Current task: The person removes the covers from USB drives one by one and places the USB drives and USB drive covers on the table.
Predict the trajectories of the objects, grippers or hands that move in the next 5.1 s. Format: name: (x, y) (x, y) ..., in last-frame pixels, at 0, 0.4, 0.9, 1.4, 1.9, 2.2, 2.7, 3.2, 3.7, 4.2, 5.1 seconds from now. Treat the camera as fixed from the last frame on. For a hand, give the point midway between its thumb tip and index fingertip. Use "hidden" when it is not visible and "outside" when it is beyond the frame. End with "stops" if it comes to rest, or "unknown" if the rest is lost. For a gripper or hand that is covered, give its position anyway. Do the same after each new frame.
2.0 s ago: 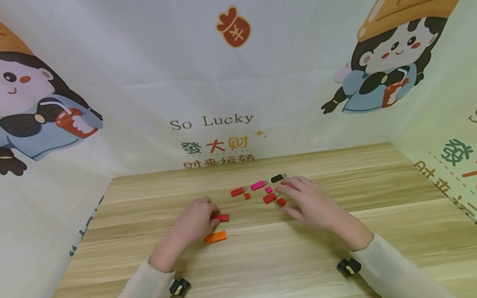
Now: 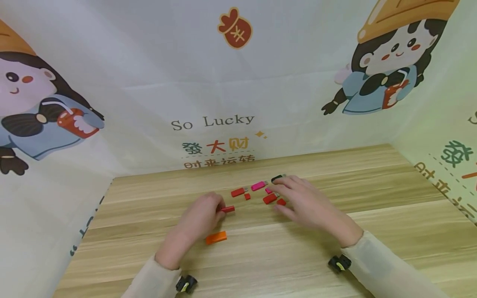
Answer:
red USB drive: (225, 210) (233, 206) (245, 203) (253, 201) (256, 200) stops
red USB drive cover: (232, 209) (239, 205) (252, 203) (261, 200) (264, 199) stops
left hand: (220, 208) (226, 204) (238, 201) (246, 199) (249, 197) (250, 198) (253, 198) stops
right hand: (263, 193) (261, 194) (257, 194) (253, 195) (253, 197) (253, 199) (253, 199) (254, 202) stops

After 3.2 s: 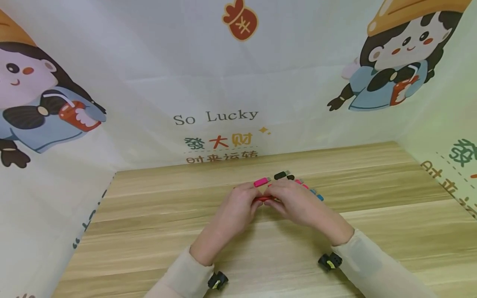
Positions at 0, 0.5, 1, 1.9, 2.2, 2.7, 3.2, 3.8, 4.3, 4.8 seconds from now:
red USB drive cover: (266, 198) (267, 199) (267, 200) (268, 199) (269, 198) (269, 197) (271, 195) (273, 193) (275, 193) (278, 194)
left hand: (256, 196) (257, 198) (257, 198) (257, 197) (256, 196) (255, 195) (253, 194) (250, 191) (248, 189) (246, 189)
right hand: (257, 198) (257, 198) (257, 199) (257, 199) (257, 198) (258, 196) (259, 194) (261, 193) (263, 193) (266, 194)

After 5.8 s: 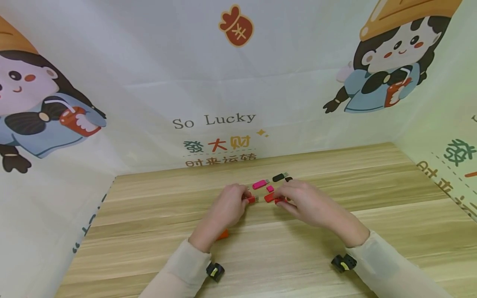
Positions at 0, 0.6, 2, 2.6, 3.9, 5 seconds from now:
red USB drive cover: (279, 199) (279, 200) (276, 200) (271, 203) (263, 208) (262, 209)
left hand: (244, 196) (243, 197) (243, 198) (240, 197) (230, 197) (224, 199)
right hand: (267, 198) (268, 199) (265, 199) (262, 200) (256, 205) (254, 204)

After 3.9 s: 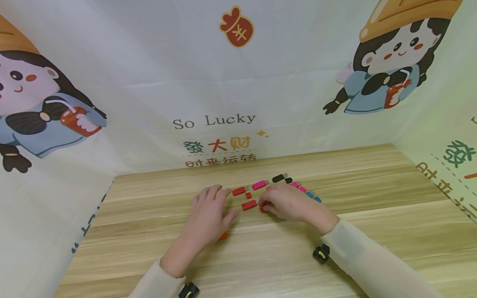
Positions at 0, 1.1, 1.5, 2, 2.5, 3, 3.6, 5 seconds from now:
left hand: (229, 197) (224, 200) (223, 201) (222, 202) (222, 203) (222, 206) (218, 216) (216, 230)
right hand: (255, 205) (254, 205) (254, 205) (254, 204) (255, 203) (259, 204) (263, 203) (270, 204)

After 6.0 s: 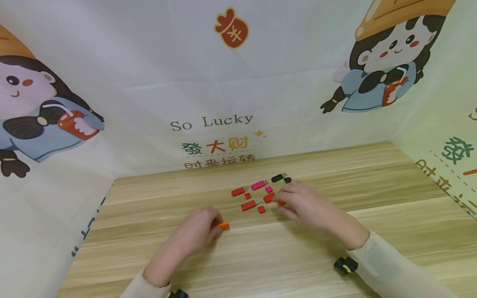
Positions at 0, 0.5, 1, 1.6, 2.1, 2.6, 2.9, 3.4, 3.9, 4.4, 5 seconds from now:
orange USB drive: (220, 227) (226, 216) (233, 207) (247, 197) (255, 193) (257, 193) stops
orange USB drive cover: (226, 226) (232, 215) (239, 206) (252, 196) (261, 192) (263, 192) stops
left hand: (218, 223) (224, 213) (228, 204) (241, 194) (249, 190) (251, 190) (251, 191) stops
right hand: (268, 202) (264, 199) (260, 196) (255, 193) (252, 190) (252, 189) (252, 190) stops

